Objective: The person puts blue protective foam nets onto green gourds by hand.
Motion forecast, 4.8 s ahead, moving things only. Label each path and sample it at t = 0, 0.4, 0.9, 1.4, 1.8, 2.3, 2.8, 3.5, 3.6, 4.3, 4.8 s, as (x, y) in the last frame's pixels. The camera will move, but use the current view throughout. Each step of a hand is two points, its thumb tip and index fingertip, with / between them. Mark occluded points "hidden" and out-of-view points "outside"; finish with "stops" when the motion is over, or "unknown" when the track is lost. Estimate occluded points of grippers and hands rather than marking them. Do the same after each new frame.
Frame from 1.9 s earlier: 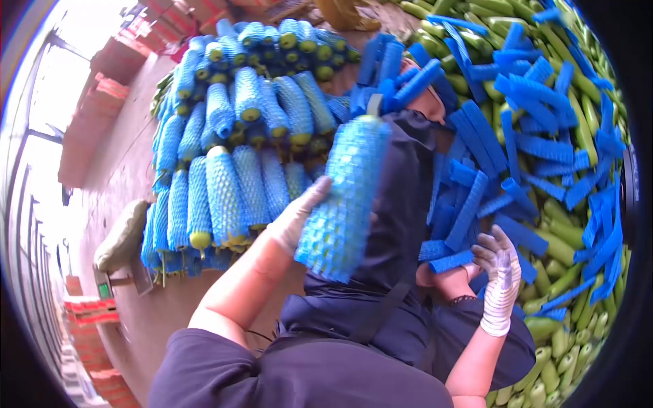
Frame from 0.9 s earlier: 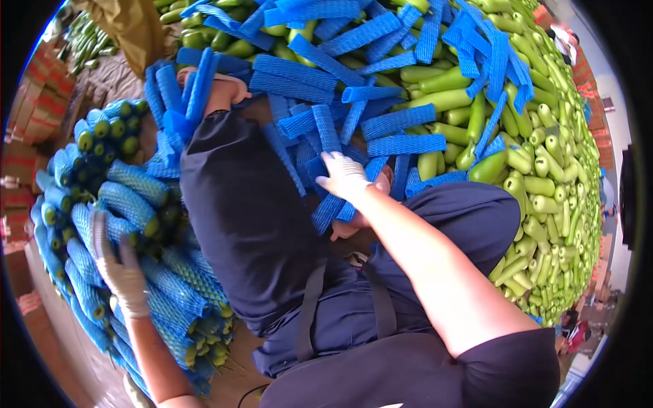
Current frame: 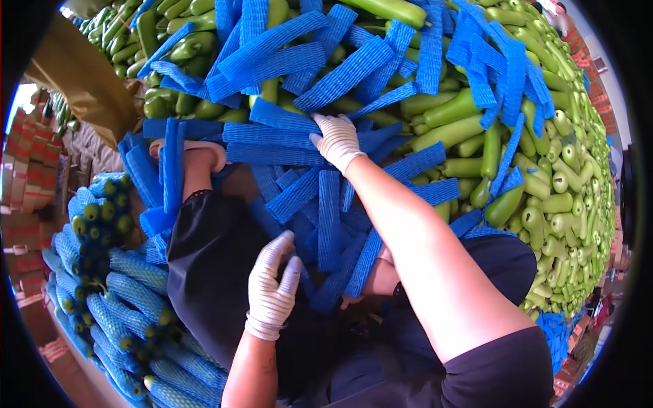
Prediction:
blue foam net: (288, 118) (312, 248) (373, 260) (376, 248) (340, 243) (298, 223) (303, 218) (291, 295) (297, 300) (317, 289) (351, 222)
long green gourd: hidden (326, 132) (326, 132) (326, 132) (326, 132) (326, 132) (349, 154) (335, 226) (335, 226) (341, 230) (341, 230)
left hand: (298, 264)/(291, 239) (285, 252)/(282, 232) (351, 288)/(355, 276) (325, 252)/(334, 238) (324, 230)/(324, 217) (317, 206)/(300, 185) (332, 190)/(303, 173) (332, 246)/(304, 199) (339, 262)/(313, 218) (330, 266)/(324, 241) (341, 251)/(331, 229)
right hand: (312, 137)/(315, 114) (332, 245)/(320, 206) (365, 266)/(359, 247) (347, 291)/(345, 279) (330, 305)/(327, 307) (324, 137)/(326, 130) (356, 166)/(348, 164) (361, 238)/(337, 208) (349, 242)/(327, 217) (334, 232)/(331, 233) (362, 209)/(383, 194)

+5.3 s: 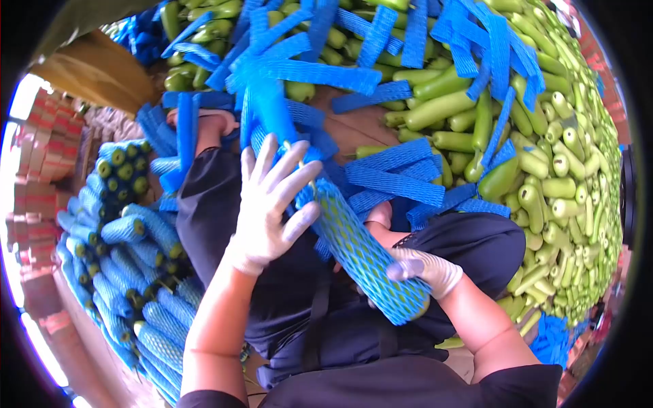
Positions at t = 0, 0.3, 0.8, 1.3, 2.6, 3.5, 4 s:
blue foam net: (362, 250) (342, 288) (215, 287) (126, 338) hidden hidden hidden
long green gourd: (362, 250) (348, 279) (232, 268) (129, 332) hidden hidden hidden
blue foam net: hidden hidden hidden hidden (301, 180) (284, 208) (296, 218)
left hand: (319, 206)/(314, 167) (267, 212)/(305, 189) (215, 309)/(240, 262) (118, 345)/(129, 326) (294, 243)/(297, 218) (303, 217)/(303, 204) (283, 222)/(286, 224)
right hand: (396, 270)/(358, 271) (381, 328)/(339, 306) (244, 337)/(234, 261) (277, 247)/(278, 217) (298, 193)/(313, 184) (302, 231)/(303, 179) (294, 241)/(283, 201)

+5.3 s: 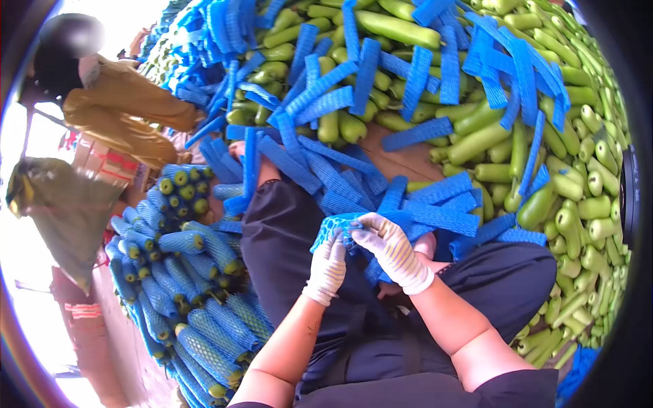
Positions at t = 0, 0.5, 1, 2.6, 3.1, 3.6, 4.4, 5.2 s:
blue foam net: (342, 230) (333, 225) (305, 224) (305, 285) (340, 270) (361, 225) (395, 242) (258, 300)
long green gourd: (328, 102) (328, 102) (328, 102) (382, 242) (381, 213) (368, 221) (396, 244) (254, 300)
left hand: (342, 237)/(346, 229) (342, 216)/(344, 191) (312, 192)/(310, 181) (350, 277)/(351, 242) (358, 238)/(364, 231) (365, 240)/(360, 225) (349, 229)/(356, 225) (248, 294)/(239, 293)
right hand: (352, 238)/(347, 233) (324, 275)/(318, 271) (329, 148)/(333, 145) (432, 230)/(411, 207) (364, 238)/(365, 231) (376, 187)/(377, 189) (404, 240)/(395, 234) (426, 242)/(425, 218)

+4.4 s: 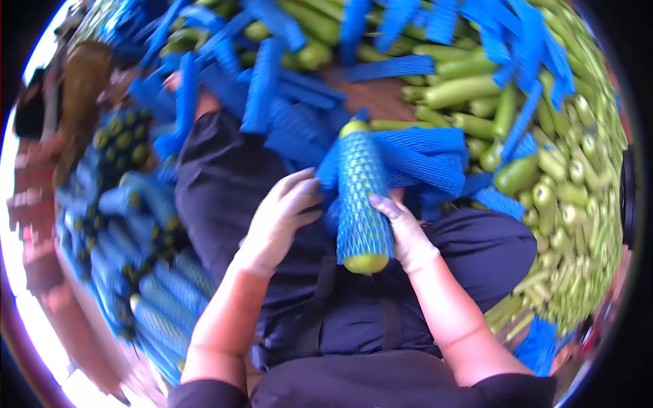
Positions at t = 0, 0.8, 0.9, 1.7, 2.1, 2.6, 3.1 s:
blue foam net: (362, 197) (204, 260) (208, 257) hidden hidden hidden hidden
long green gourd: (362, 197) (201, 260) (204, 257) hidden hidden hidden hidden
blue foam net: hidden hidden hidden (308, 150) (282, 206) (349, 178) (352, 177)
left hand: (304, 181)/(313, 173) (192, 256)/(184, 254) (199, 249)/(187, 252) (259, 209)/(246, 170) (329, 234)/(323, 200) (373, 249)/(383, 225) (338, 192)/(344, 175)
right hand: (375, 198)/(361, 184) (405, 205)/(404, 172) (398, 208)/(398, 174) (307, 195)/(312, 161) (330, 258)/(319, 222) (359, 202)/(359, 181) (343, 207)/(331, 194)

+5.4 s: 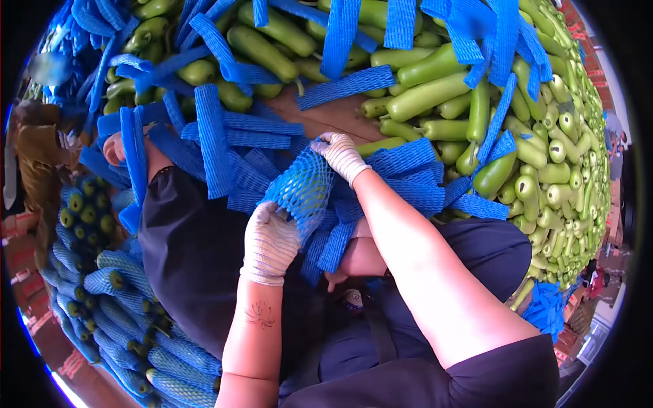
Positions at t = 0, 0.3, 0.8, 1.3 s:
blue foam net: (301, 192) (301, 190) (316, 290) (282, 347)
plump green gourd: (301, 194) (301, 194) (311, 294) (282, 358)
left hand: (280, 202)/(294, 186) (281, 197)/(288, 190) (275, 285)/(246, 259) (202, 367)/(193, 327)
right hand: (309, 147)/(315, 141) (329, 155)/(341, 147) (354, 298)/(303, 258) (323, 379)/(273, 310)

